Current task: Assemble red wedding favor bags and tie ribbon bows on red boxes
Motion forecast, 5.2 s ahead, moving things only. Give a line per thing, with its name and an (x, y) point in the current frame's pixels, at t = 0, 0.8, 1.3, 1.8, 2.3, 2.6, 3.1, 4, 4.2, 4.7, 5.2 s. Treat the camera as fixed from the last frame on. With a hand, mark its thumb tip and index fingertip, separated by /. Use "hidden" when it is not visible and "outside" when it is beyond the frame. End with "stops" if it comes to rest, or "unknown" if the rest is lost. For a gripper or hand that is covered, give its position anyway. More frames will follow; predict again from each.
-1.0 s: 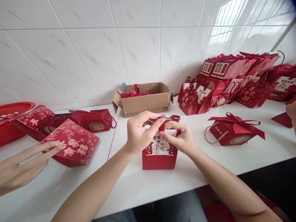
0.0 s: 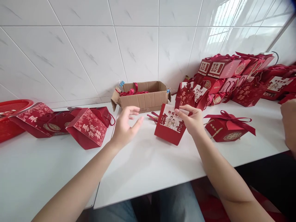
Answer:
red favor bag with white couple illustration: (171, 125) (193, 113) stops
red floral favor bag with gold characters: (88, 129) (88, 129) (88, 129) (85, 125) (108, 125) (141, 138) stops
gold handle strap: hidden (160, 121) (160, 121) (160, 121) (160, 121) (160, 121) (160, 121) (160, 121) (160, 121) (161, 121) (161, 115)
left hand: (142, 118)/(140, 112) (139, 140)/(143, 137) (139, 141)/(143, 136) (96, 122)/(66, 118) (103, 121)/(83, 117) (134, 137)/(118, 131) (132, 134)/(125, 123) (134, 132)/(130, 136) stops
right hand: (175, 110)/(177, 110) (200, 102)/(204, 98) (198, 105)/(210, 96) (157, 127)/(155, 117) (153, 129)/(152, 118) (147, 133)/(149, 116) (147, 130)/(147, 128) (169, 113)/(165, 113) (173, 113)/(171, 112) (164, 128)/(167, 127) (162, 117)/(163, 119)

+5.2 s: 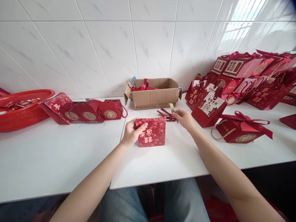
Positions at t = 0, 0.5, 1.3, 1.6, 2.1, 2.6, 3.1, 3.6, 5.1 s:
red floral favor bag with gold characters: (152, 132) (154, 132) (158, 130) (158, 130) (158, 130) (158, 130) (157, 127) (156, 129) (159, 128)
gold handle strap: (172, 110) (182, 100) (189, 100) (187, 103) (187, 102) (191, 103) (181, 108) (160, 112) (163, 112)
left hand: (147, 124)/(143, 126) (150, 125)/(147, 126) (178, 114)/(177, 116) (181, 122)/(175, 122) (180, 117)/(178, 123) (182, 115)/(178, 121) (155, 119)/(154, 108) (158, 119)/(155, 108) (151, 116)/(153, 117)
right hand: (172, 113)/(173, 115) (179, 111)/(177, 116) (183, 116)/(180, 117) (180, 119)/(178, 120) (181, 121)/(181, 123) (185, 121)/(184, 124) (174, 125)/(173, 126) (161, 127)/(160, 127) (163, 123)/(163, 121)

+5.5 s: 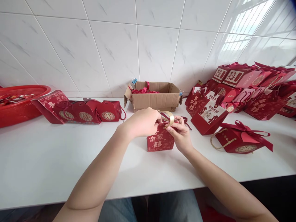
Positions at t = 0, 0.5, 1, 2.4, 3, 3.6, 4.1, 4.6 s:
red floral favor bag with gold characters: (160, 136) (161, 138) (163, 132) (163, 131) (165, 132) (168, 132) (166, 134) (165, 138)
gold handle strap: (170, 117) (166, 118) (162, 124) (162, 128) (161, 130) (162, 134) (167, 125) (169, 122)
left hand: (155, 127)/(156, 131) (157, 129)/(156, 134) (152, 124)/(158, 118) (167, 127)/(168, 129) (163, 129)/(165, 132) (160, 132)/(167, 133) (165, 126)/(169, 125) (164, 126)/(170, 129)
right hand: (166, 127)/(166, 128) (167, 128)/(171, 118) (166, 136)/(173, 138) (165, 136)/(170, 138) (164, 135)/(169, 138) (166, 132)/(171, 133) (171, 128)/(173, 128) (172, 128)/(177, 133)

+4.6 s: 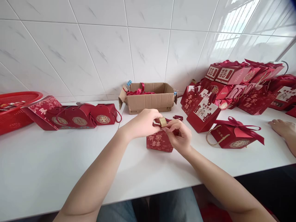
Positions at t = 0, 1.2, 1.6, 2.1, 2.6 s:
red floral favor bag with gold characters: (160, 138) (162, 132) (161, 132) (176, 141) (246, 148)
gold handle strap: (163, 122) (161, 114) (162, 114) (179, 123) (263, 129)
left hand: (158, 127)/(164, 129) (162, 122)/(158, 115) (139, 123)/(137, 118) (138, 126)/(138, 119) (138, 130)/(140, 122)
right hand: (166, 128)/(171, 133) (163, 121)/(164, 120) (163, 121)/(165, 120) (177, 141)/(183, 133) (240, 147)/(268, 151)

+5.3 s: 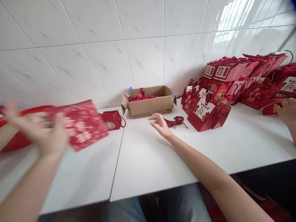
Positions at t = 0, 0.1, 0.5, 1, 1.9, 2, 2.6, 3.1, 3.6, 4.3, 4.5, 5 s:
red floral favor bag with gold characters: hidden (117, 127) (158, 136) (153, 139) (151, 136) (151, 136) (152, 136) (153, 136) (153, 135) (153, 137) (153, 132) (155, 130)
dark red handle strap: hidden hidden hidden hidden (178, 127) (188, 134) (184, 142) (184, 142) (184, 142) (184, 142) (184, 142) hidden
dark red handle strap: hidden hidden hidden (178, 120) (178, 120) (178, 120) (182, 120) (184, 124) (182, 125) (172, 143) (166, 148) (165, 142)
right hand: (150, 123)/(151, 116) (152, 120)/(155, 110) (163, 127)/(167, 113) (158, 131)/(160, 130) (185, 124)/(180, 121) (187, 123)/(182, 124) (181, 123)/(183, 124) (186, 114)/(186, 116) (180, 127)/(179, 124) (180, 135)/(181, 134) (176, 140)/(176, 139) (169, 142)/(170, 140)

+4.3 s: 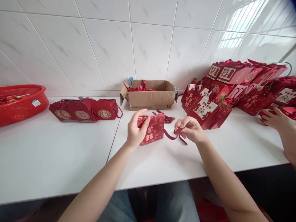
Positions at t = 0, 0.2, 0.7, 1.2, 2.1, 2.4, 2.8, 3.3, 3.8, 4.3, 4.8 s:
red floral favor bag with gold characters: (152, 129) (153, 124) (154, 122) (154, 122) (154, 120) (153, 120) (153, 125) (160, 127) (158, 135) (159, 139) (166, 138)
dark red handle strap: (172, 137) (165, 141) (164, 135) (165, 136) (163, 129) (163, 128) (163, 127) (165, 132) (165, 133) (164, 128) (166, 128)
left hand: (149, 118)/(146, 110) (155, 126)/(156, 119) (158, 131)/(164, 133) (158, 131)/(162, 134) (159, 133)/(161, 136) (159, 132)/(162, 135) (152, 123)/(148, 112) (159, 129)/(158, 124) (157, 125)/(156, 126) (161, 130)/(161, 131) (167, 140)/(157, 121)
right hand: (181, 130)/(181, 129) (176, 134)/(176, 133) (168, 136)/(169, 134) (168, 138)/(168, 137) (168, 136)/(168, 140) (169, 136)/(167, 137) (170, 133)/(166, 135) (169, 131)/(168, 134) (170, 134)/(166, 136) (168, 128)/(166, 130) (168, 129)/(173, 132)

